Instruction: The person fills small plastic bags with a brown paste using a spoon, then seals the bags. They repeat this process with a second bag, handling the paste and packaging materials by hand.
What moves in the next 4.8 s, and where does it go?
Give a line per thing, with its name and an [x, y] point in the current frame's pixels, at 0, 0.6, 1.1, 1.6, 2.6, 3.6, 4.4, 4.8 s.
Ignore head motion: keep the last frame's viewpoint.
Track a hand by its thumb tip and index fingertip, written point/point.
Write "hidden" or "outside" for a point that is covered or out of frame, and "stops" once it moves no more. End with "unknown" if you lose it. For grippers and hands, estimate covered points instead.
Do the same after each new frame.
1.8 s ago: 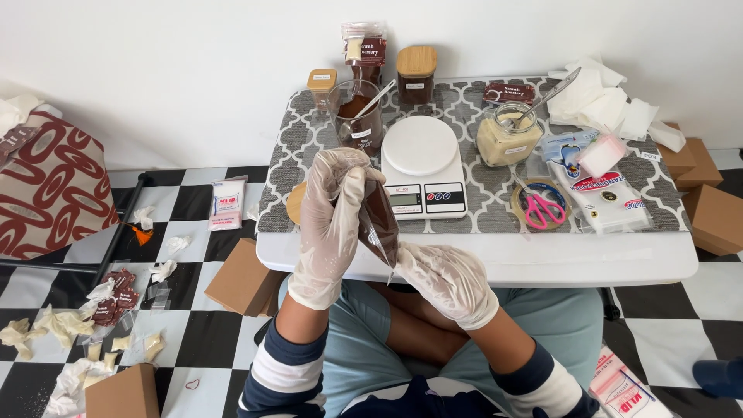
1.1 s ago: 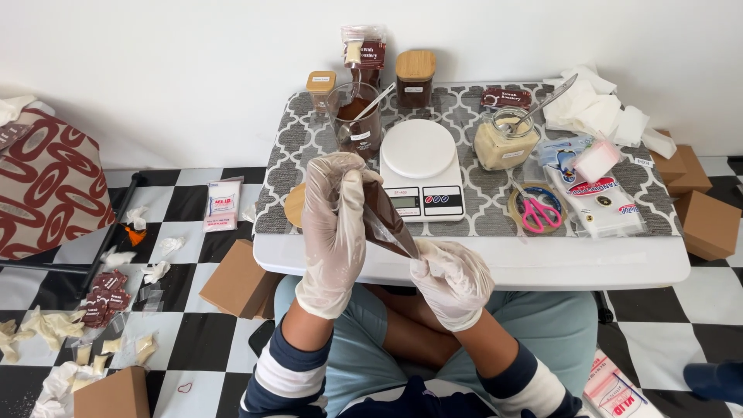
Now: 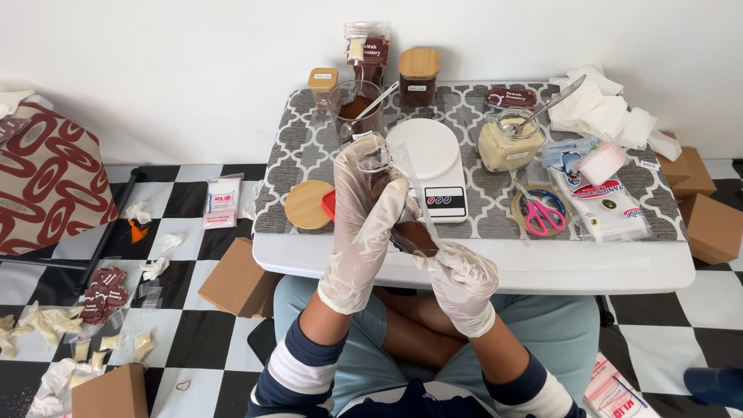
left hand: [406, 178]/[383, 137] [414, 183]/[383, 137] [420, 176]/[399, 139] [410, 199]/[387, 153] [405, 198]/[368, 158] [399, 201]/[364, 163] [413, 193]/[371, 162] [405, 194]/[369, 146]
right hand: [425, 254]/[441, 257] [428, 257]/[446, 257] [433, 259]/[454, 258] [430, 265]/[456, 260] [433, 251]/[443, 245] [423, 239]/[443, 227] [422, 229]/[427, 226] [412, 236]/[413, 233]

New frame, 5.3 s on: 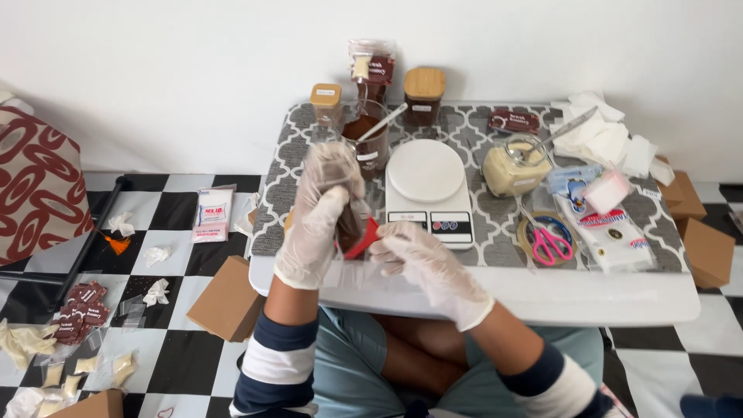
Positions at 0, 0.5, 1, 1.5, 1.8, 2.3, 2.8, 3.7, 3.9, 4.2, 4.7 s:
small clear plastic bag of brown powder: [345, 207] [317, 119] [320, 128] [319, 128] [315, 130] [319, 128] [338, 127] [345, 127] stops
metal measuring spoon: [382, 123] [383, 126] [369, 124] [380, 123] [388, 118] [392, 115] [393, 90] [381, 93] [379, 94] [372, 98] [364, 100]
left hand: [351, 192]/[358, 174] [340, 116]/[325, 100] [340, 125]/[331, 106] [335, 130]/[329, 110] [332, 137]/[328, 117] [337, 134]/[336, 114] [362, 139]/[336, 102] [363, 138]/[328, 93] [364, 139]/[330, 95] [368, 142]/[330, 94] [369, 137]/[333, 103]
right hand: [388, 235]/[380, 231] [393, 104]/[401, 103] [375, 116]/[372, 119] [394, 94]/[389, 107] [414, 86]/[406, 102] [419, 82]/[411, 97] [443, 60]/[426, 75] [415, 68]/[408, 81] [414, 71]/[407, 85] [400, 74]/[395, 91] [392, 80]/[388, 97]

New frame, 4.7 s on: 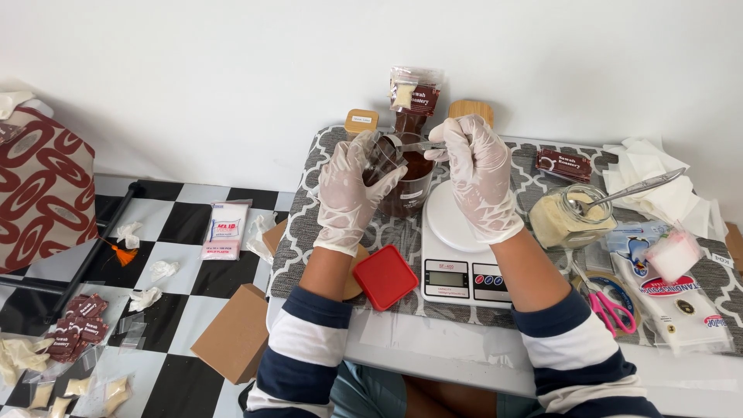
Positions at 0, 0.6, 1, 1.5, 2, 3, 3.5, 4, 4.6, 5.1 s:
small clear plastic bag of brown powder: [380, 163] [375, 164] [367, 162] [366, 161] [366, 161] [346, 165] [351, 153] [375, 156] [380, 162] [378, 164]
metal measuring spoon: [413, 147] [403, 150] [393, 151] [385, 150] [408, 133] [411, 171] [427, 156] [447, 122] [431, 136] [418, 145]
left hand: [405, 177]/[368, 138] [398, 173]/[368, 136] [393, 165]/[365, 135] [393, 156]/[369, 129] [383, 159]/[372, 132] [359, 157]/[352, 144] [371, 154]/[356, 124] [391, 175]/[363, 128] [399, 174]/[367, 130] [399, 173]/[369, 139]
right hand: [445, 126]/[438, 142] [434, 130]/[426, 147] [420, 143]/[419, 152] [419, 155]/[420, 161] [462, 123]/[444, 130] [406, 155]/[408, 164] [458, 117]/[447, 135] [508, 91]/[492, 107] [473, 107]/[465, 123] [454, 116]/[445, 134]

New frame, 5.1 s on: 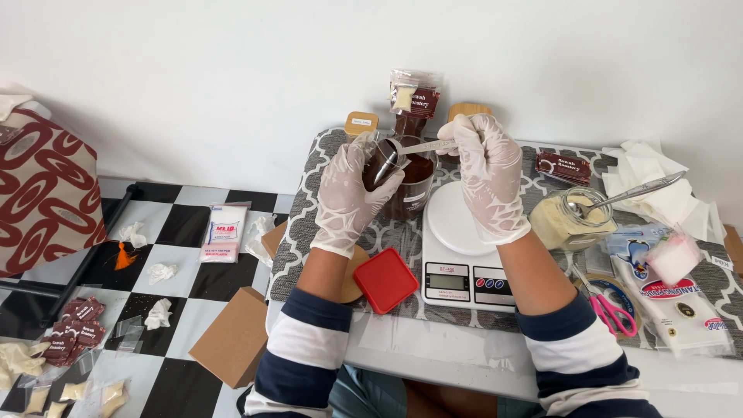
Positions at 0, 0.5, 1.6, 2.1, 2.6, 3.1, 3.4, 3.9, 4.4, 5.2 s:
small clear plastic bag of brown powder: [380, 166] [374, 165] [363, 170] [363, 175] [358, 169] [372, 161] [376, 161] [378, 162] [375, 164] [371, 162]
metal measuring spoon: [420, 147] [401, 152] [425, 143] [405, 178] [426, 164] [449, 124] [441, 128] [425, 143] [410, 146] [397, 145]
left hand: [400, 175]/[371, 141] [406, 165]/[383, 143] [381, 182]/[368, 157] [383, 192]/[371, 156] [373, 187]/[361, 163] [388, 185]/[368, 142] [385, 186]/[364, 136] [394, 186]/[374, 146] [407, 182]/[384, 140] [396, 174]/[378, 138]
right hand: [456, 118]/[447, 136] [428, 146]/[427, 154] [456, 120]/[448, 130] [412, 159]/[414, 166] [448, 125]/[438, 144] [512, 92]/[490, 110] [497, 99]/[478, 117] [461, 118]/[450, 135] [439, 125]/[431, 140] [429, 145]/[425, 151]

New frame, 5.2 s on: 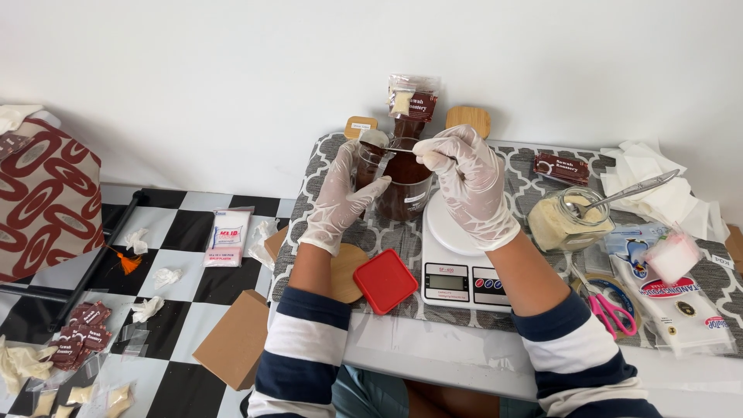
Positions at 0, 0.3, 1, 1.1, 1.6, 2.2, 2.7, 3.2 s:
small clear plastic bag of brown powder: [369, 166] [369, 166] [343, 175] [340, 174] [380, 225] [487, 315] [493, 317] [499, 319]
metal measuring spoon: [392, 149] [397, 142] [422, 162] [417, 176] [418, 170] stops
left hand: [394, 177]/[376, 143] [394, 178]/[376, 145] [352, 172]/[354, 135] [345, 173]/[353, 134] [381, 236]/[411, 177] [468, 358]/[462, 295] [480, 331]/[481, 308] [482, 327]/[479, 313]
right hand: [425, 148]/[421, 155] [430, 145]/[424, 150] [442, 130]/[437, 144] [431, 143]/[433, 147] [411, 219]/[399, 197] [521, 316]/[523, 315] [513, 320]/[512, 317] [517, 325]/[523, 320]

